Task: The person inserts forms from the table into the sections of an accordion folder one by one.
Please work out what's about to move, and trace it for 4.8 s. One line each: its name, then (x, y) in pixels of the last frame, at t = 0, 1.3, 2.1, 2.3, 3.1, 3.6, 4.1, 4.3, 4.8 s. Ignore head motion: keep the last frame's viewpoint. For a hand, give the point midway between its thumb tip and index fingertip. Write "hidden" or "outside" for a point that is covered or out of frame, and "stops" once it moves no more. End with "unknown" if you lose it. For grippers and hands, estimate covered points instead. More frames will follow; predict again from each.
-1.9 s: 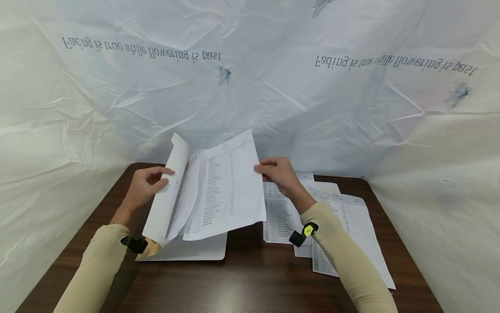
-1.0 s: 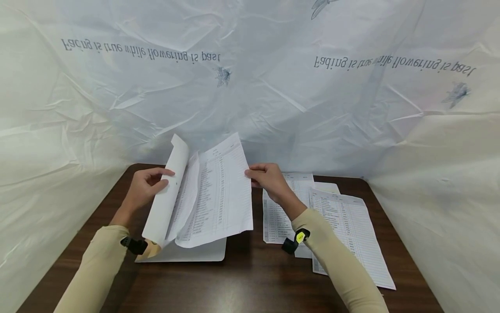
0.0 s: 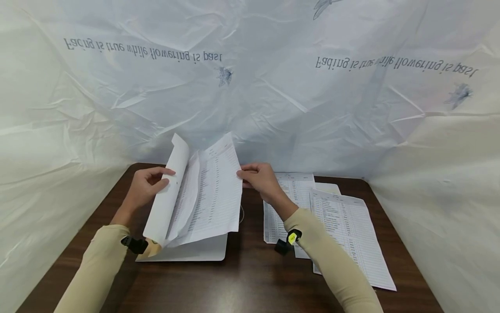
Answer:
printed paper form: (212, 191) (202, 198) stops
right hand: (239, 171) (213, 185) (208, 187) (204, 190) (211, 191) (254, 185) (311, 188) (328, 194) (359, 212)

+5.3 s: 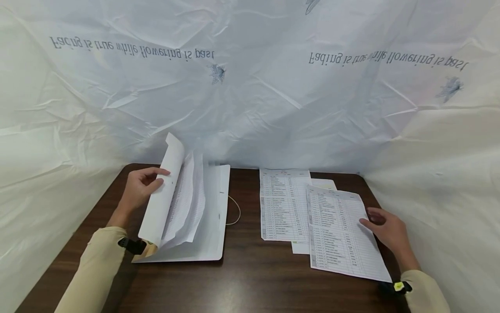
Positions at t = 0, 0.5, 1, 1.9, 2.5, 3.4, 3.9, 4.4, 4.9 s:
printed paper form: (344, 231) (344, 231) (344, 232) (346, 229) (341, 215) (310, 201) (289, 193) (265, 192) (253, 191)
right hand: (370, 218) (370, 225) (374, 227) (377, 224) (372, 211) (342, 193) (319, 185) (295, 181) (280, 178)

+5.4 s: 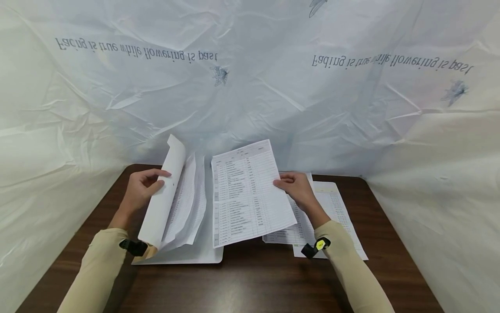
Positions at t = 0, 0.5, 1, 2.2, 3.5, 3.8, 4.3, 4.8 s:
printed paper form: (248, 193) (240, 193) (236, 190) (226, 195) (218, 201) (213, 202) (209, 203) (206, 204)
right hand: (276, 180) (269, 179) (266, 178) (255, 185) (241, 192) (233, 192) (221, 195) (214, 200)

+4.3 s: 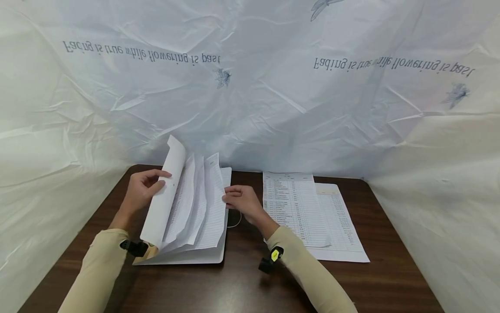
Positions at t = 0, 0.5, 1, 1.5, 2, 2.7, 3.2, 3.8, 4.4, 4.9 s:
right hand: (223, 196) (216, 200) (210, 202) (210, 202) (212, 201) (263, 187) (302, 189) (320, 197) (320, 201) (320, 204)

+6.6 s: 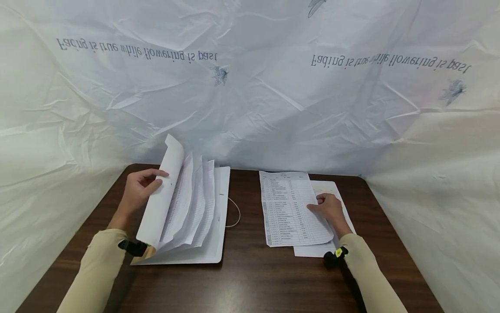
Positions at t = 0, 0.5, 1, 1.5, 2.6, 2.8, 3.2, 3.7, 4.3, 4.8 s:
printed paper form: (292, 208) (292, 208) (294, 207) (293, 207) (290, 197) (286, 197) (279, 197) (266, 200) (258, 203) (253, 202)
right hand: (316, 204) (318, 204) (320, 204) (323, 203) (321, 193) (316, 193) (308, 193) (295, 193) (286, 193) (280, 191)

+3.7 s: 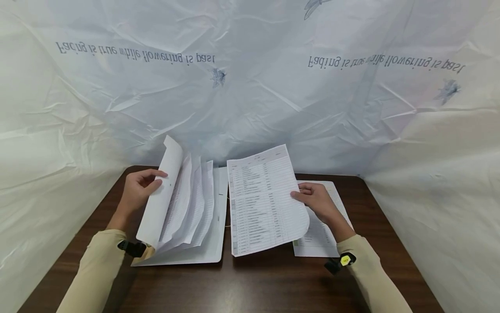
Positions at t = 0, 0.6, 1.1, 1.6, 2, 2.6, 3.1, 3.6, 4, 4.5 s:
printed paper form: (265, 200) (257, 202) (252, 202) (246, 198) (245, 197) (242, 196) (235, 197) (229, 200) (229, 204) (223, 204)
right hand: (294, 193) (285, 193) (279, 191) (273, 189) (273, 187) (270, 189) (262, 195) (255, 197) (254, 199) (244, 199)

